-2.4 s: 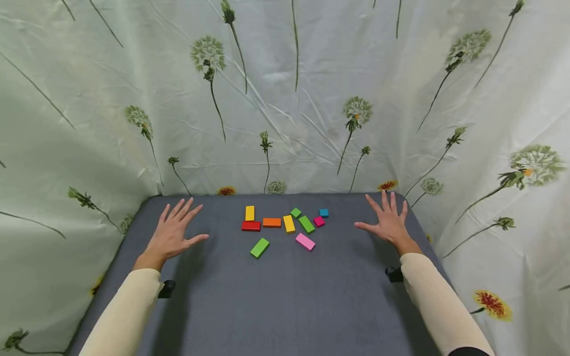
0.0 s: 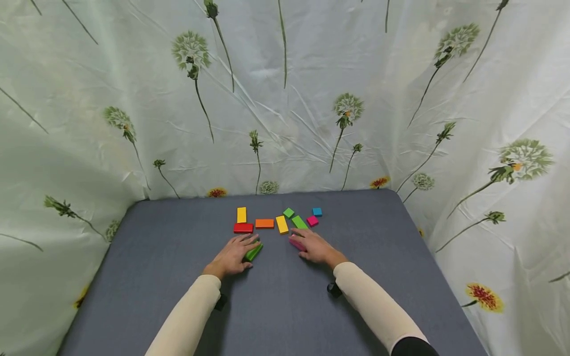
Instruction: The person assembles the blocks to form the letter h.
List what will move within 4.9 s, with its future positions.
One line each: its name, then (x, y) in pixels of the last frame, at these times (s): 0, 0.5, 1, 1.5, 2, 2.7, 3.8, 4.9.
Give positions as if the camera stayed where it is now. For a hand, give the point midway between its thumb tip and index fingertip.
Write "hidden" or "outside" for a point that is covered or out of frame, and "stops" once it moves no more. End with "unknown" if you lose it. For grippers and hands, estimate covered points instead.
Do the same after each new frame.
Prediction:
green rectangular block: (254, 252) (254, 252) (254, 252) (255, 252) (254, 253) (249, 259) (240, 283) (241, 284)
left hand: (254, 256) (253, 256) (253, 256) (253, 256) (253, 256) (249, 264) (240, 286) (242, 287)

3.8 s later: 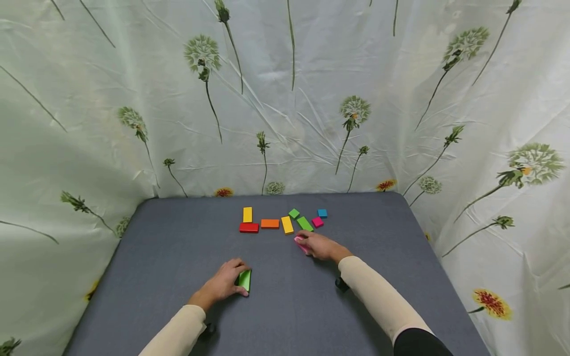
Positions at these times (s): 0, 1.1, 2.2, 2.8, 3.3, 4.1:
light pink rectangular block: (302, 244) (302, 244) (302, 244) (303, 244) (303, 244) (282, 249)
right hand: (297, 249) (297, 248) (298, 249) (298, 247) (299, 247) (278, 251)

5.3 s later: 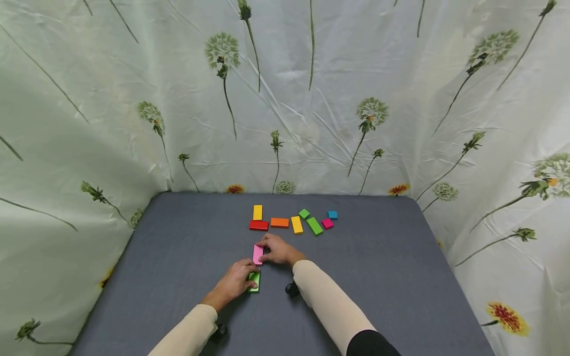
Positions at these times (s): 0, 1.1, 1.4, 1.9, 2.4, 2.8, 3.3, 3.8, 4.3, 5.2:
right hand: (254, 255) (250, 258) (251, 259) (251, 258) (262, 249) (273, 245) (277, 237) (277, 227) (257, 228) (253, 234)

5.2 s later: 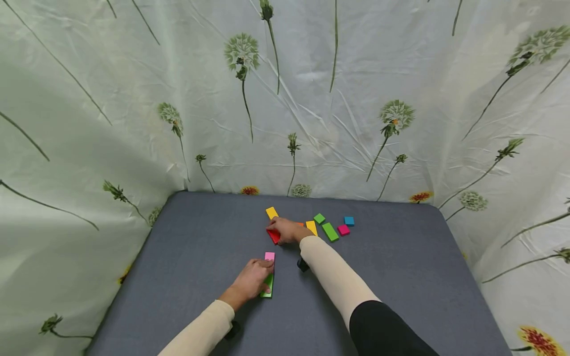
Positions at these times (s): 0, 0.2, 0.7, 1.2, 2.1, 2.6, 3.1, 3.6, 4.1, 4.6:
right hand: (267, 237) (268, 237) (269, 237) (268, 240) (267, 243) (267, 242) (284, 232) stops

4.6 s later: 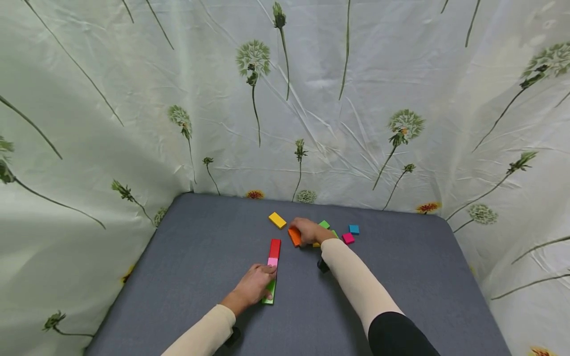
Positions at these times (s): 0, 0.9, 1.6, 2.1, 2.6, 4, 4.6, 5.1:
orange rectangular block: (295, 236) (275, 231) stops
right hand: (291, 238) (271, 233) (274, 231) (274, 231) (274, 231) (268, 218) (269, 215) (272, 215)

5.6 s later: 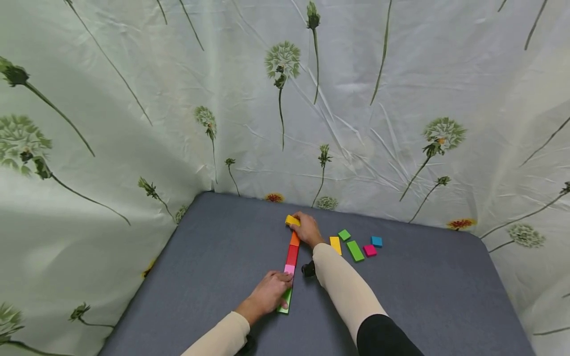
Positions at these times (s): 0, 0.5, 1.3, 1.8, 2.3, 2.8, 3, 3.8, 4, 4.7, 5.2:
yellow rectangular block: (293, 221) (293, 220) (310, 234) (332, 260) (340, 284) (335, 299) (335, 301) (341, 306) stops
right hand: (289, 222) (289, 222) (302, 230) (325, 255) (331, 278) (326, 294) (326, 298) (336, 308) (337, 309) (335, 311) (337, 303)

